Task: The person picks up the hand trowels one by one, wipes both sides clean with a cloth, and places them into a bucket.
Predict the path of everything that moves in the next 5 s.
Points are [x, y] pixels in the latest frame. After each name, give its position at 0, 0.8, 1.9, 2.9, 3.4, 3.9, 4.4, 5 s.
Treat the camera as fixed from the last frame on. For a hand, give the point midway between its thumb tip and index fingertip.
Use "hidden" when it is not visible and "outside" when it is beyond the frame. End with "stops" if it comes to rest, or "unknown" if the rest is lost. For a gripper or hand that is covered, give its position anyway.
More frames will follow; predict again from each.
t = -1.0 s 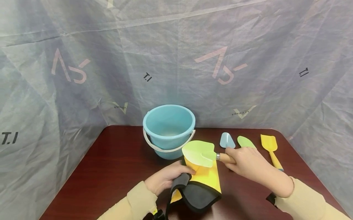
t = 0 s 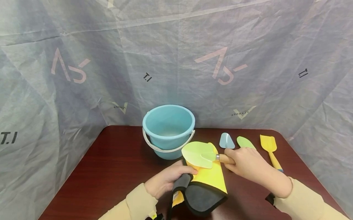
wide green trowel with wooden handle: [210, 156] [211, 158] [213, 159] [214, 160] [213, 149] [204, 130] [191, 117] [180, 117]
yellow and grey cloth: [203, 182] [194, 178] [176, 172] [162, 170] [150, 165] [150, 161] [151, 161] [163, 160]
left hand: [202, 169] [192, 165] [174, 165] [159, 163] [147, 159] [148, 158] [153, 158] [158, 163]
right hand: [231, 161] [233, 163] [234, 163] [236, 165] [233, 156] [221, 139] [207, 124] [191, 121]

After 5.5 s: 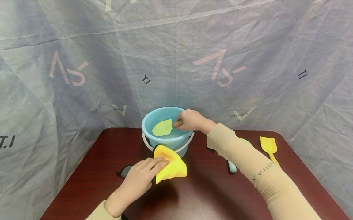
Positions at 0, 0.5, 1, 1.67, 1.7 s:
wide green trowel with wooden handle: [169, 126] [168, 132] [171, 135] hidden hidden
right hand: [182, 126] [176, 132] [176, 136] stops

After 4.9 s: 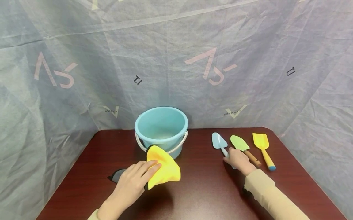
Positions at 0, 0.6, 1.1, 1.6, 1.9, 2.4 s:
yellow and grey cloth: [160, 167] [159, 166] [158, 164] [156, 158] [155, 152] [158, 140]
light blue trowel: [222, 149] [225, 149] [225, 149] [223, 143] [222, 141] [214, 145]
left hand: [153, 169] [153, 168] [151, 166] [151, 159] [152, 154] [155, 143]
right hand: [228, 159] [233, 158] [235, 158] [236, 153] [236, 151] [231, 153]

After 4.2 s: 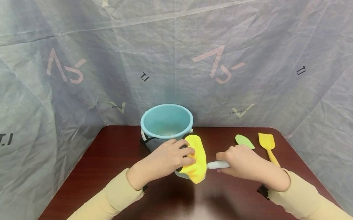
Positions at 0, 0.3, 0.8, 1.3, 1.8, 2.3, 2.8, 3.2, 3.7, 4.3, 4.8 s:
yellow and grey cloth: [190, 158] [188, 158] [184, 156] [177, 156] [171, 154] [163, 156] [152, 155] [150, 140] [165, 134] [182, 139] [189, 147]
left hand: [190, 160] [188, 161] [182, 160] [179, 161] [171, 161] [162, 162] [150, 160] [146, 145] [167, 139] [184, 144] [192, 152]
right hand: [223, 170] [222, 170] [225, 170] [228, 169] [232, 168] [234, 168] [234, 169] [235, 171] [232, 169] [226, 170] [224, 170]

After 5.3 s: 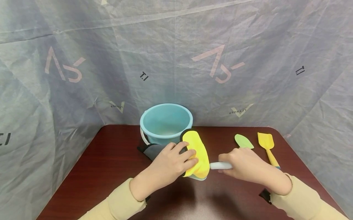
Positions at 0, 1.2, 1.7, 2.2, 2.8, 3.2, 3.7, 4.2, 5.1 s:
yellow and grey cloth: [192, 155] [187, 156] [182, 155] [173, 156] [160, 158] [150, 156] [156, 145] [173, 142] [193, 150]
left hand: [192, 159] [187, 163] [183, 162] [173, 164] [159, 164] [148, 163] [156, 153] [174, 149] [193, 153]
right hand: [226, 170] [231, 171] [232, 171] [235, 170] [236, 170] [235, 170] [234, 170] [231, 170] [228, 169]

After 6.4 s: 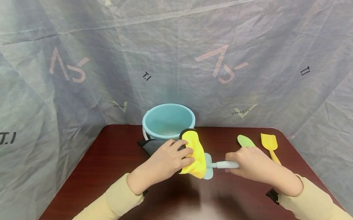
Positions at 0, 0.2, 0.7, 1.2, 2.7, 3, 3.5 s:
yellow and grey cloth: [189, 153] [187, 153] [180, 153] [173, 153] [172, 167] [177, 170] [196, 175]
light blue trowel: [210, 166] [210, 166] [212, 164] [213, 164] [215, 157] [213, 156] [209, 157]
left hand: [189, 159] [187, 159] [181, 161] [173, 160] [165, 169] [176, 166] [191, 162]
right hand: [232, 170] [233, 170] [234, 169] [237, 169] [239, 164] [237, 163] [232, 163]

